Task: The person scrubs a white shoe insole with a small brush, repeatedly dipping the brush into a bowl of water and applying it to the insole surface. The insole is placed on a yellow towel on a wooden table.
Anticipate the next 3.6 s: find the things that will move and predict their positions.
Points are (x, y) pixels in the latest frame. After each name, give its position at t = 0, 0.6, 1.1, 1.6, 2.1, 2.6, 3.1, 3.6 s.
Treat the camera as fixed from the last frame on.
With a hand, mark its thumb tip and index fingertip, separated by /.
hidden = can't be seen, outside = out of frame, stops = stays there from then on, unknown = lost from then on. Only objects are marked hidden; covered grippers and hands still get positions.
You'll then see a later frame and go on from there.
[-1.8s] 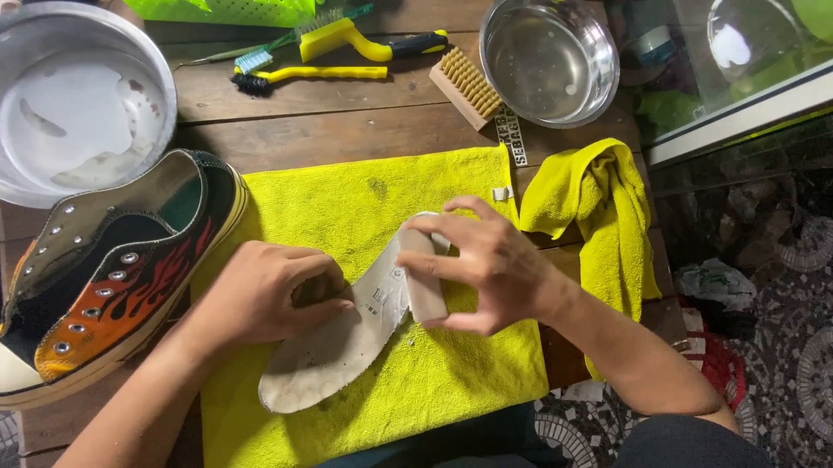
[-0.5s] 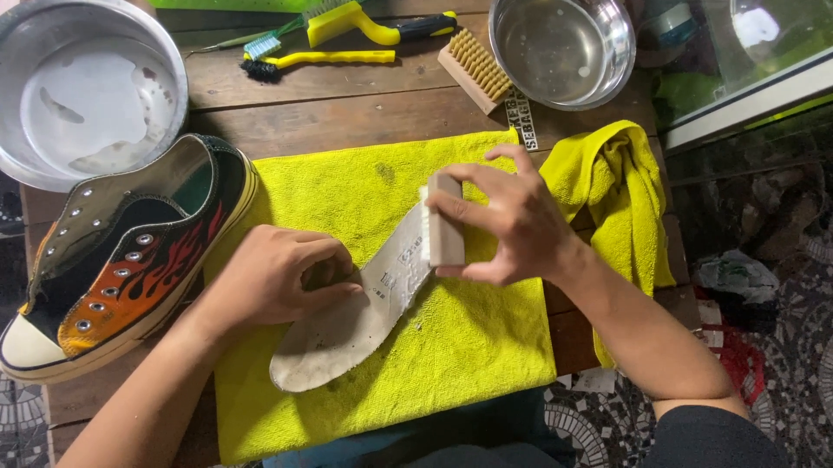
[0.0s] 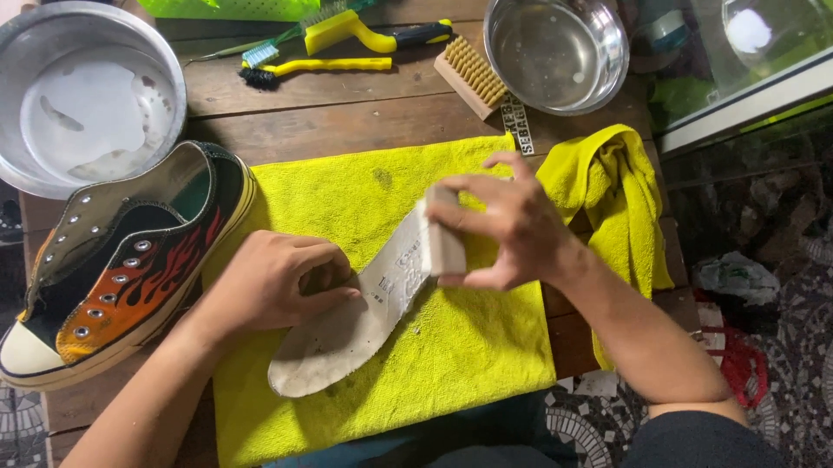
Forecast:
wooden scrub brush with white bristles: (442, 234) (442, 233) (423, 273) (448, 250) (453, 213) (434, 270) (448, 255) (440, 231)
right hand: (439, 283)/(424, 207) (435, 279)/(422, 207) (422, 319)/(398, 256) (444, 289)/(424, 229) (441, 260)/(436, 189) (430, 312)/(409, 253) (440, 296)/(424, 235) (434, 277)/(425, 211)

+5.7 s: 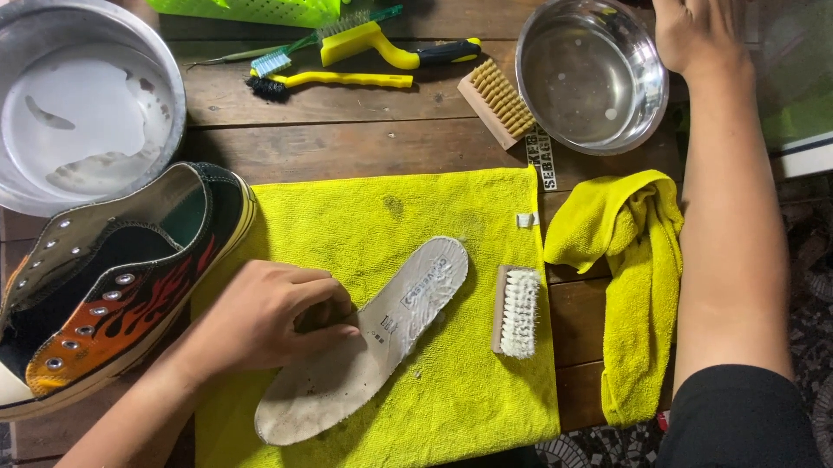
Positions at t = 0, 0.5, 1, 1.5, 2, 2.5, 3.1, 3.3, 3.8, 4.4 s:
wooden scrub brush with white bristles: (515, 312) (515, 312) (515, 312) (514, 316) (497, 321) (503, 305) (609, 77) (603, 79) (603, 89) (657, 77)
left hand: (359, 337)/(347, 320) (359, 336)/(348, 320) (360, 337)/(344, 322) (350, 336)/(347, 318) (351, 338)/(348, 319) (350, 338)/(345, 320) (356, 341)/(341, 322) (359, 354)/(332, 323) (358, 347)/(344, 328) (352, 326)/(348, 303)

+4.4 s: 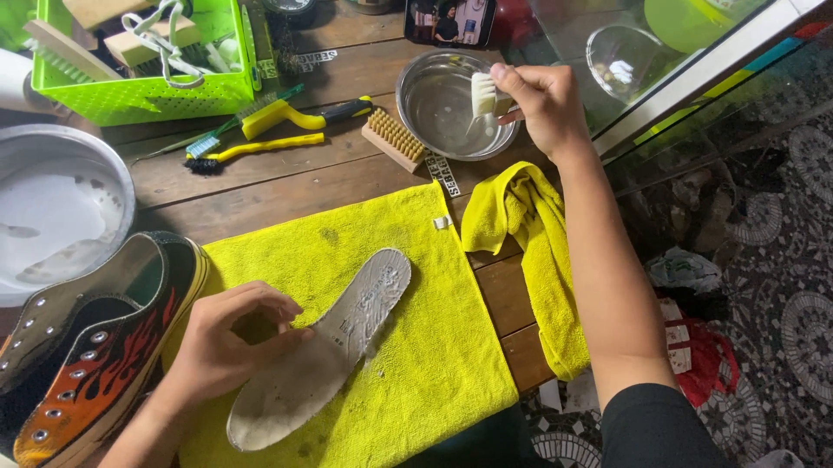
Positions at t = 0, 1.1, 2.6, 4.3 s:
wooden scrub brush with white bristles: (491, 95) (481, 109) (389, 272) (394, 301)
left hand: (308, 338)/(300, 318) (305, 339)/(323, 318) (306, 338)/(314, 331) (313, 342)/(320, 326)
right hand: (495, 74)/(488, 96) (477, 81)/(487, 96) (382, 315)/(376, 267) (388, 349)/(379, 291)

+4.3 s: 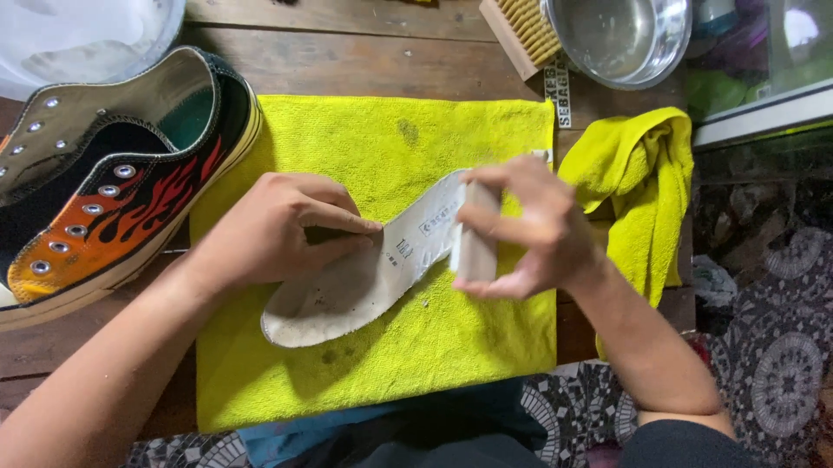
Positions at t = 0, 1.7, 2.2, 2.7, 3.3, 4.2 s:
wooden scrub brush with white bristles: (475, 234) (477, 211) (477, 211) (477, 211) (466, 227) (467, 199)

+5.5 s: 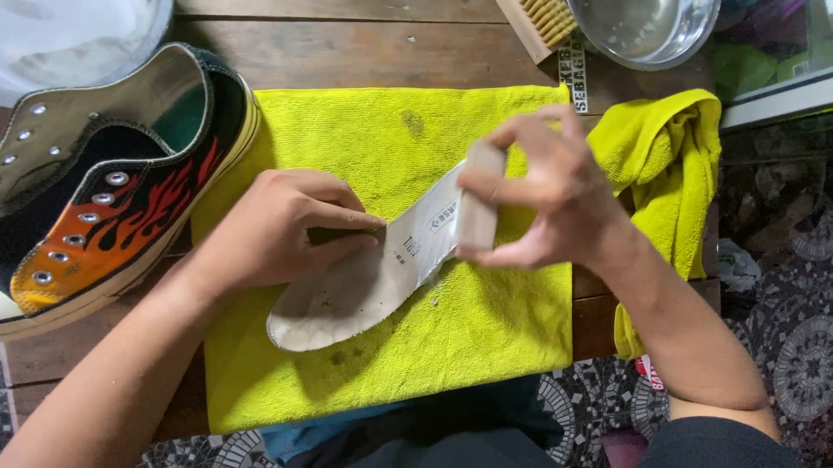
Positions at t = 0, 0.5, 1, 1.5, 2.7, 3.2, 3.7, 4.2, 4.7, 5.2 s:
wooden scrub brush with white bristles: (478, 199) (494, 202) (478, 234) (505, 179) (448, 241) (409, 291) (447, 211) (444, 261) (421, 281) (485, 186)
right hand: (465, 249)/(469, 181) (468, 254)/(471, 188) (476, 271)/(460, 213) (471, 238)/(482, 171) (427, 296)/(426, 233) (401, 331)/(388, 270) (425, 275)/(422, 206) (428, 315)/(420, 251) (419, 325)/(402, 261) (461, 251)/(462, 182)

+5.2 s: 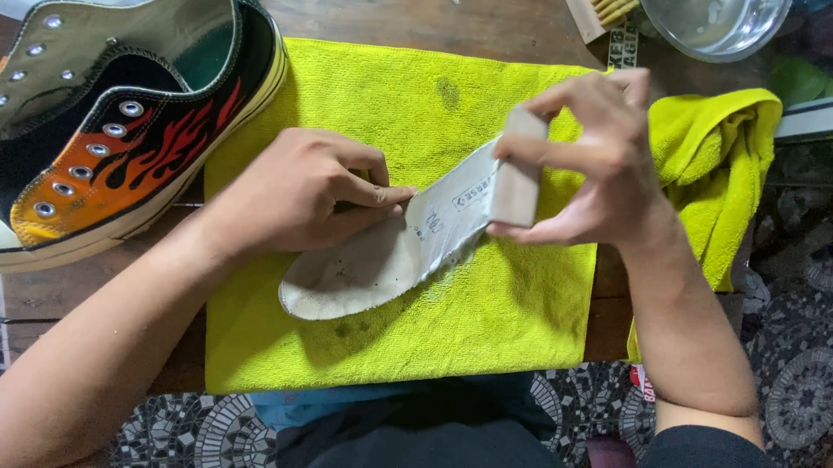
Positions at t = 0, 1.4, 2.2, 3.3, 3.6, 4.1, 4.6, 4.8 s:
wooden scrub brush with white bristles: (517, 170) (501, 220) (432, 257) (434, 235) (413, 279) (457, 198) (432, 242) (493, 177)
right hand: (483, 236)/(494, 161) (471, 275)/(481, 208) (422, 294)/(430, 226) (410, 283)/(419, 212) (397, 313)/(401, 244) (417, 260)/(433, 184) (414, 282)/(420, 210) (442, 240)/(468, 169)

